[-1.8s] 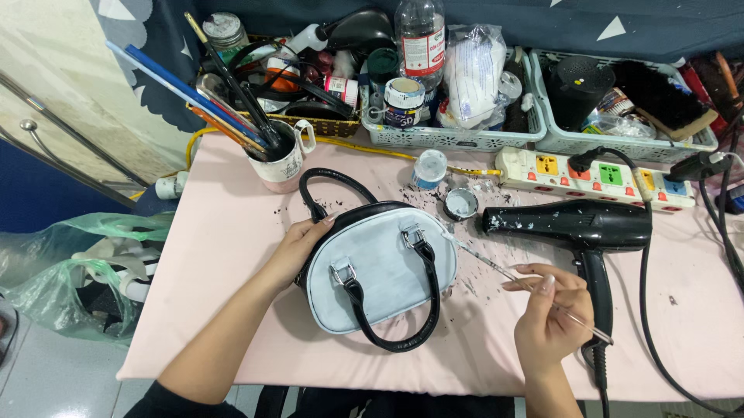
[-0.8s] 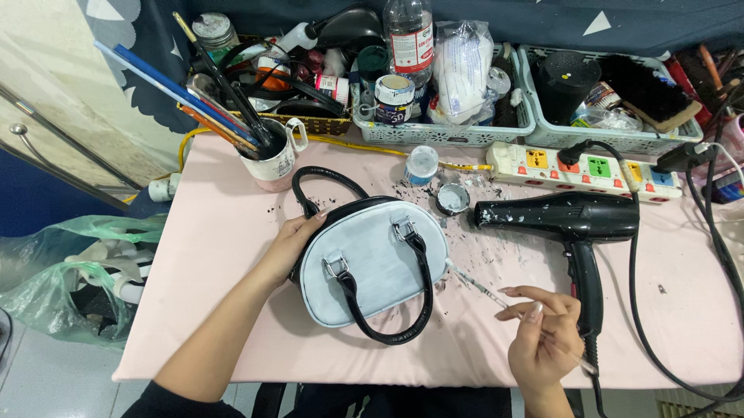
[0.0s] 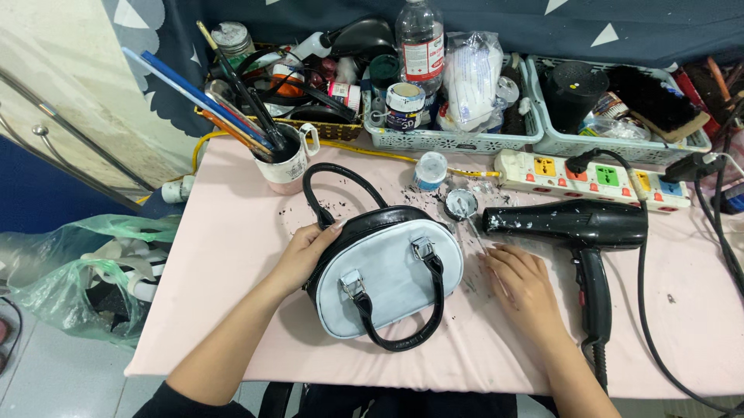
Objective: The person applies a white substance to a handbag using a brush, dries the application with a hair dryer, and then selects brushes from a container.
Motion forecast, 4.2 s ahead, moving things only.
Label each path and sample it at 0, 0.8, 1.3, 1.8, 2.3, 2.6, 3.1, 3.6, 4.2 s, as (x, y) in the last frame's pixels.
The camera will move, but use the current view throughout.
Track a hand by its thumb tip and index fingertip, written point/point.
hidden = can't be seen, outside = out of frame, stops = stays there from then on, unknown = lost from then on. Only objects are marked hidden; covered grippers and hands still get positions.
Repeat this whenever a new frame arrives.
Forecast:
thin clear-handled paintbrush: (488, 258) (471, 252) (529, 244) (520, 247) (542, 276) (520, 276) (540, 320) (531, 329) (522, 335)
right hand: (492, 276)/(489, 258) (486, 253)/(495, 252) (529, 244)/(540, 246) (514, 245)/(525, 245) (544, 265)/(557, 271) (522, 270)/(537, 278) (544, 302)/(553, 312) (534, 313)/(544, 328) (525, 316)/(534, 331)

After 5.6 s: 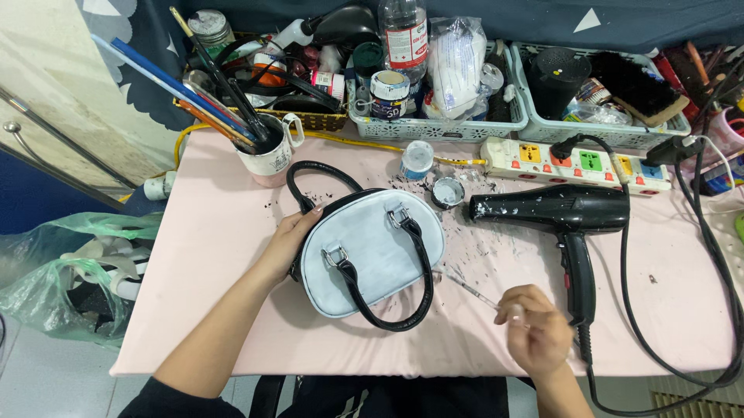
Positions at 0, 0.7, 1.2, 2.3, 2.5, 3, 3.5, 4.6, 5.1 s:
thin clear-handled paintbrush: (494, 305) (472, 237) stops
black hair dryer: (564, 209) (564, 209) (560, 207) (589, 164) (574, 157) (547, 153) (553, 154) (549, 143) (519, 134)
right hand: (515, 298)/(522, 312) (493, 260)/(478, 235) (551, 252)/(568, 249) (570, 234)/(592, 212) (559, 224)/(579, 202) (540, 222)/(557, 194) (545, 223)/(564, 200) (543, 214)/(563, 188) (530, 206)/(546, 176)

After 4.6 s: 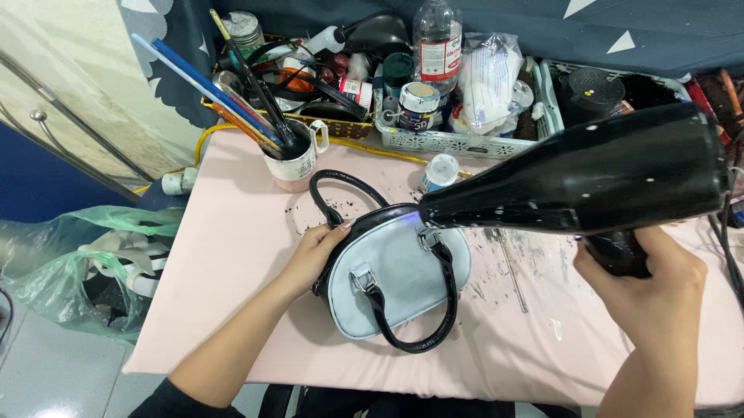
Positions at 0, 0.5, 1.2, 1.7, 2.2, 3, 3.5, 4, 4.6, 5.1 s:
black hair dryer: (599, 176) (569, 166) (594, 167) (612, 176) (558, 164) (507, 178) (626, 191) (528, 191) (637, 193) (515, 183)
right hand: (584, 248)/(608, 223) (573, 239)/(593, 210) (594, 241)/(613, 208) (608, 246)/(631, 218) (565, 236)/(585, 204) (533, 247)/(549, 211) (629, 264)/(652, 233) (541, 256)/(554, 227) (631, 265)/(656, 237) (538, 249)/(552, 218)

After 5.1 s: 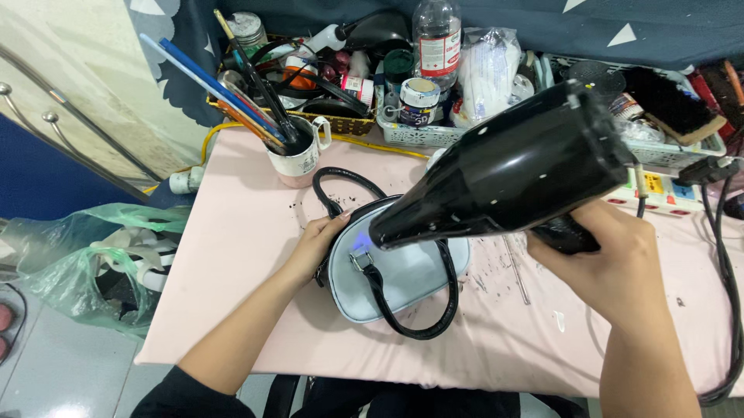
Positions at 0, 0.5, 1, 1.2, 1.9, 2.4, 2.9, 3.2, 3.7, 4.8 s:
pale blue and black handbag: (395, 260) (396, 260) (396, 260) (396, 261) (391, 256) (390, 254) (392, 256) (391, 257) (400, 261) (397, 235)
black hair dryer: (514, 172) (630, 178) (607, 170) (608, 171) (544, 147) (593, 135) (557, 122) (596, 151) (609, 138) (599, 228)
left hand: (345, 214)/(358, 236) (345, 216)/(357, 238) (345, 216)/(355, 238) (346, 216)/(355, 239) (344, 213)/(351, 234) (341, 213)/(351, 229) (341, 215)/(351, 233) (341, 217)/(352, 234) (353, 222)/(366, 205) (339, 254)/(355, 238)
right hand: (537, 237)/(551, 206) (628, 249)/(647, 222) (617, 244)/(639, 216) (614, 243)/(635, 216) (569, 216)/(584, 182) (618, 204)/(640, 166) (573, 194)/(592, 163) (623, 217)/(641, 183) (608, 211)/(626, 184) (595, 275)/(625, 255)

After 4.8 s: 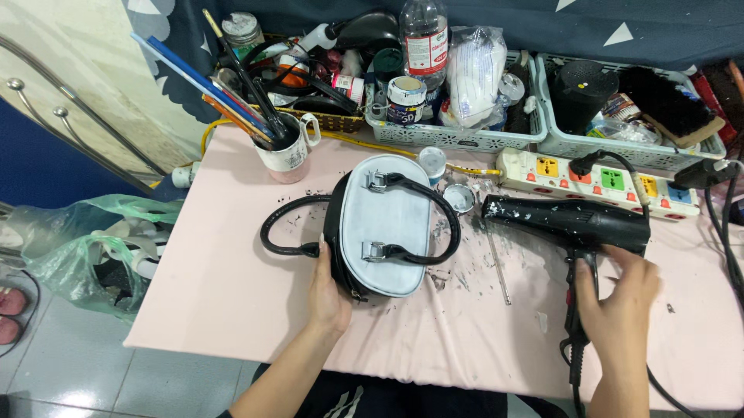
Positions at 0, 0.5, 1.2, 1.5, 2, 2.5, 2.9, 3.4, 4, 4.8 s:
thin clear-handled paintbrush: (494, 253) (494, 253) (494, 253) (494, 253) (484, 246) (489, 248) (504, 231) (542, 196) (500, 200) (512, 202)
left hand: (321, 244)/(340, 229) (343, 264)/(352, 268) (320, 228)/(314, 207) (306, 236)/(301, 217) (291, 237)/(296, 223) (295, 243)/(297, 222) (307, 242)/(292, 221) (302, 199)/(319, 206) (320, 208)/(330, 218) (318, 212)/(342, 220)
right hand: (575, 272)/(605, 253) (484, 244)/(487, 210) (458, 224)/(452, 181) (494, 253)/(518, 237) (490, 273)/(502, 251) (498, 277)/(492, 262) (508, 281)/(509, 248) (524, 194)/(525, 191) (489, 215)/(494, 217) (515, 209)/(520, 215)

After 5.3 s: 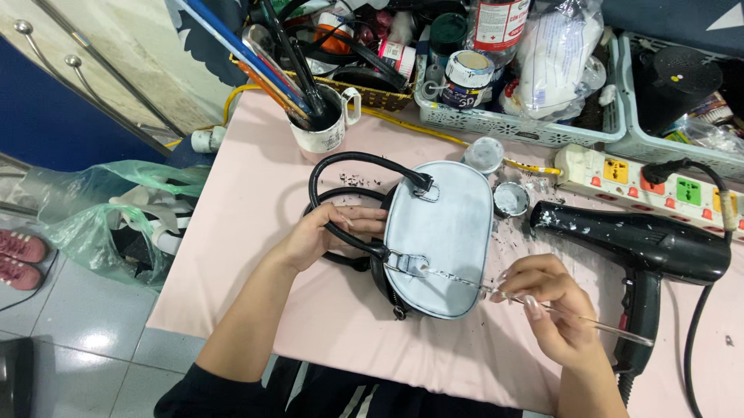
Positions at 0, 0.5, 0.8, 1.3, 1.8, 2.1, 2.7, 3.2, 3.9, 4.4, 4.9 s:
pale blue and black handbag: (435, 240) (438, 240) (439, 241) (439, 240) (442, 237) (443, 236) (442, 237) (443, 238) (443, 241) (439, 242) (424, 251)
thin clear-handled paintbrush: (535, 304) (511, 301) (516, 304) (526, 304) (524, 301) (543, 299) (538, 302) (545, 302) (558, 245) (634, 219) (643, 232)
left hand: (341, 218)/(381, 215) (343, 219)/(387, 215) (345, 220)/(387, 215) (346, 220)/(390, 214) (345, 218)/(391, 210) (346, 218)/(391, 210) (346, 218)/(391, 210) (347, 220)/(391, 212) (346, 221)/(387, 205) (347, 210)/(333, 169) (396, 174)/(389, 197)
right hand: (525, 297)/(529, 299) (507, 298)/(511, 301) (515, 300)/(516, 301) (520, 300)/(520, 301) (525, 300)/(523, 301) (528, 292)/(530, 297) (522, 296)/(522, 299) (530, 298)/(527, 298) (576, 249)/(574, 248) (645, 215)/(636, 223) (621, 213)/(620, 218)

